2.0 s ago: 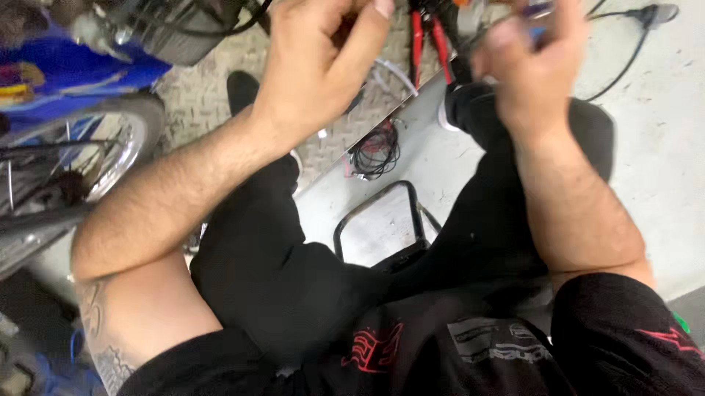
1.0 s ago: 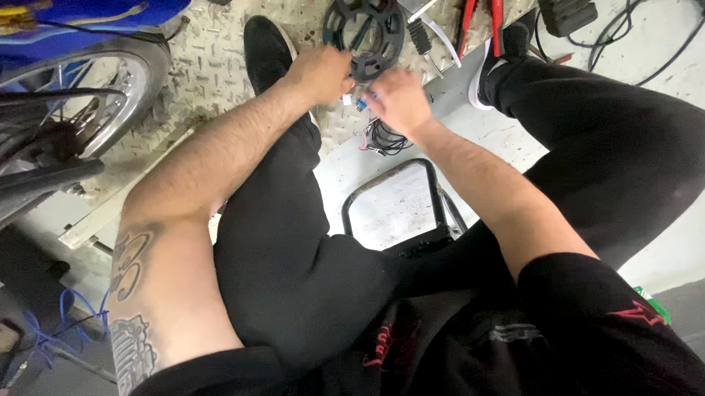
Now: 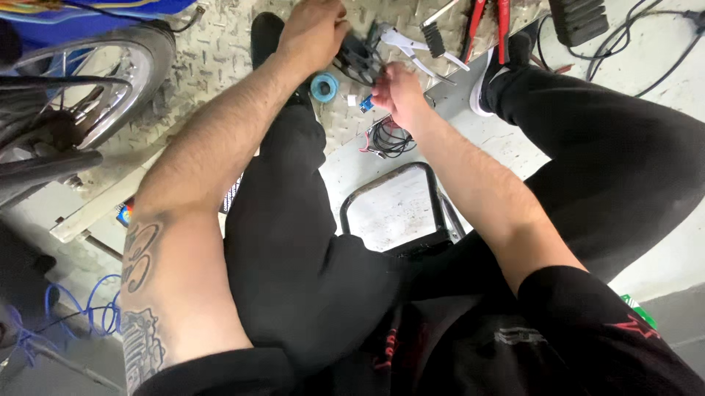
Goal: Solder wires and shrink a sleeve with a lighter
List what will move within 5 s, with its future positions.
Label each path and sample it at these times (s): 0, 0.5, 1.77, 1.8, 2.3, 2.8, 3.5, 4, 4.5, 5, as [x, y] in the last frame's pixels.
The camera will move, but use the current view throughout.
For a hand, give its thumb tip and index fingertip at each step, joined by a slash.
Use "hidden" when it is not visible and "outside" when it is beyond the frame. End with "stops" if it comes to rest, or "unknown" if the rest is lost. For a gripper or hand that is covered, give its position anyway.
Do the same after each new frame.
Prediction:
black plastic spool: [356, 57] [328, 64] [297, 39] [297, 40] [303, 42] [304, 44] [304, 46] [309, 46] [338, 34] [342, 26]
silver pliers: [408, 47] [408, 47] [424, 56] [423, 63] [396, 66] [395, 66] [395, 64] [391, 75] [409, 35] [405, 14]
left hand: [349, 26]/[344, 16] [375, 53]/[353, 39] [363, 44]/[360, 28] [364, 41]/[361, 25] [370, 39]/[362, 38] [369, 42]/[364, 40] [373, 42]/[359, 49] [375, 38]/[358, 52] [365, 27]/[361, 31] [364, 25]/[364, 22]
right hand: [386, 68]/[380, 70] [364, 76]/[354, 81] [417, 67]/[415, 74] [413, 73]/[414, 75] [396, 83]/[405, 92] [392, 78]/[402, 93] [393, 77]/[413, 92] [392, 85]/[411, 88] [412, 56]/[426, 46] [423, 60]/[428, 38]

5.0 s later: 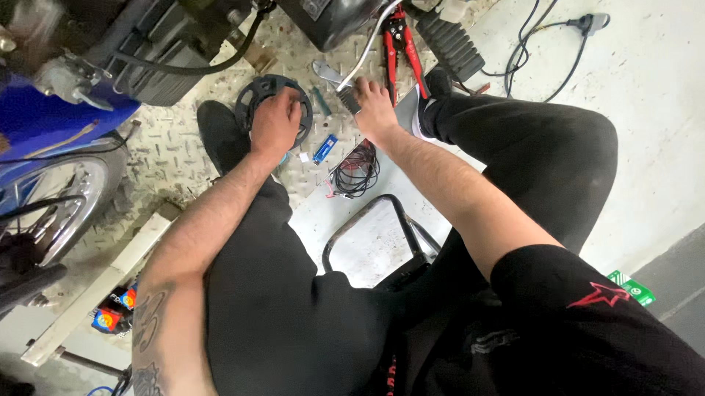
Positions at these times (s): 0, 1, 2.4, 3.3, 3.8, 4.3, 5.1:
black plastic spool: [274, 108] [357, 137] stops
silver pliers: [334, 79] [388, 101] stops
black wiring harness with orange wire: hidden outside outside [505, 16] [522, 4] outside outside
left hand: [295, 101]/[294, 99] [447, 21]/[454, 1] [473, 42]/[494, 33] [461, 41]/[470, 43] [512, 51]/[501, 52] [469, 27]/[480, 34] [459, 8]/[450, 43]
right hand: [358, 114]/[357, 96] outside [476, 20]/[476, 12] [466, 36]/[473, 26] [484, 24]/[491, 10] [493, 31]/[500, 4] [490, 26]/[481, 7]

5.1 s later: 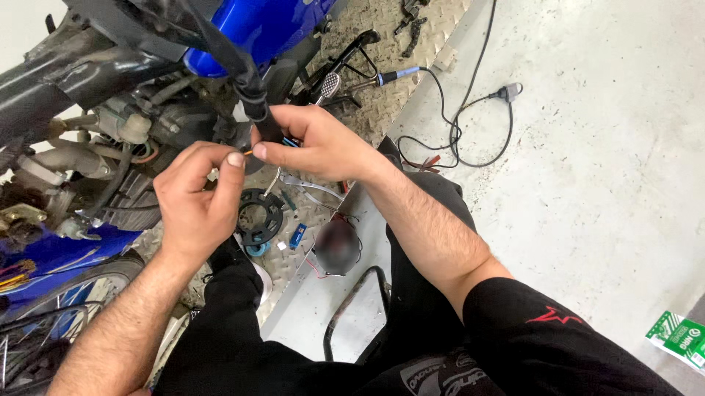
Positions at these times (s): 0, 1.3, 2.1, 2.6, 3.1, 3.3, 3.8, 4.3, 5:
black wiring harness with orange wire: [267, 130] [269, 129] [275, 118] [278, 117] [279, 117] [279, 116] [279, 119] stops
left hand: [230, 149]/[242, 163] [238, 159]/[244, 159] [245, 152]/[247, 140] [246, 151]/[245, 139] [242, 149]/[247, 145] [243, 151]/[245, 145] [240, 154]/[237, 152] [250, 161]/[244, 153] [252, 158]/[248, 152]
right hand: [256, 151]/[251, 143] [256, 151]/[257, 147] [263, 136]/[259, 130] [265, 135]/[261, 128] [266, 133]/[264, 130] [266, 135]/[265, 130] [269, 141]/[273, 135] [271, 134]/[279, 134] [270, 134]/[278, 133]

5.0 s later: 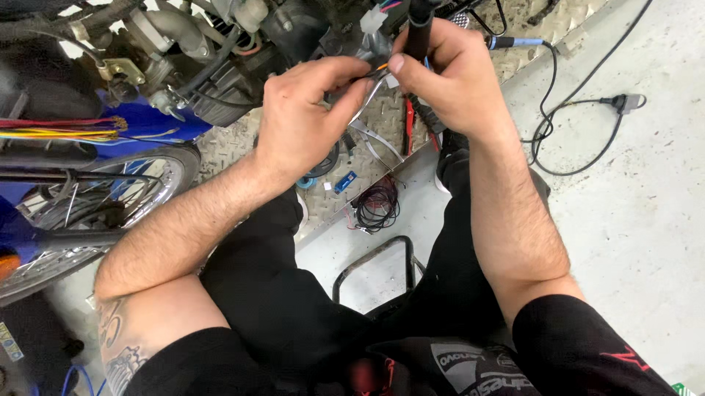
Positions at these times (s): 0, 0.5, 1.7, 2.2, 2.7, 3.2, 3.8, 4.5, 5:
black wiring harness with orange wire: [415, 46] [414, 48] [397, 45] [408, 52] [406, 57] [406, 60] [400, 63] [397, 58] [391, 64]
left hand: [366, 79]/[365, 71] [369, 81]/[367, 70] [382, 71]/[379, 66] [387, 95]/[367, 73] [364, 85]/[362, 86] [365, 87]/[363, 88] [358, 93]/[356, 93] [357, 86]/[357, 89] [359, 100]/[354, 103]
right hand: [391, 58]/[400, 60] [391, 58]/[398, 62] [398, 49]/[373, 37] [387, 63]/[382, 65] [378, 77]/[382, 73] [375, 82]/[379, 77] [376, 84]/[376, 75] [370, 71]/[378, 78] [366, 82]/[371, 85]

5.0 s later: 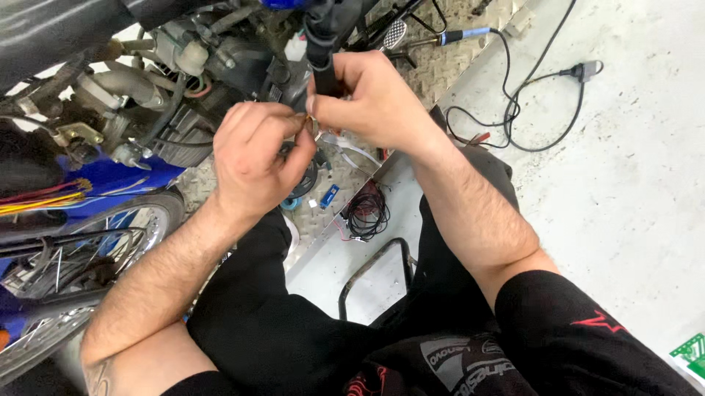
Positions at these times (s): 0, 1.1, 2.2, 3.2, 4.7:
black wiring harness with orange wire: [326, 84] [293, 85] [253, 132] [267, 125] [266, 120]
left hand: [304, 122]/[298, 126] [271, 134]/[272, 132] [225, 136]/[224, 148] [246, 136]/[249, 129] [251, 141]/[245, 134]
right hand: [307, 105]/[312, 107] [279, 124]/[280, 114] [267, 118]/[249, 117] [261, 121]/[256, 115] [274, 114]/[261, 105]

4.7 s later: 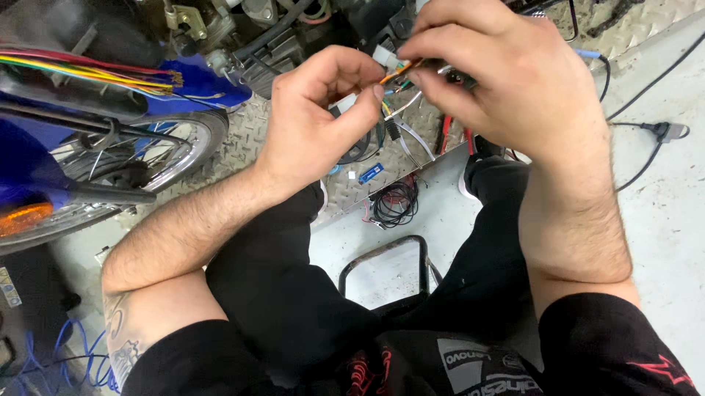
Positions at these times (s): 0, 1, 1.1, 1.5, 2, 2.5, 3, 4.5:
black wiring harness with orange wire: [405, 73] [404, 65] [403, 65] [402, 67] [395, 73] [401, 80] [397, 81] [401, 86]
left hand: [378, 91]/[377, 80] [390, 93]/[382, 71] [392, 89]/[382, 57] [387, 76]/[392, 78] [378, 70]/[379, 72] [380, 90]/[381, 81] [366, 97]/[376, 62] [378, 90]/[380, 83]
right hand: [415, 68]/[409, 54] [428, 59]/[398, 36] [422, 56]/[396, 34] [425, 52]/[398, 41] [407, 55]/[400, 52] [423, 59]/[409, 58] [419, 65]/[404, 62] [428, 66]/[412, 66]

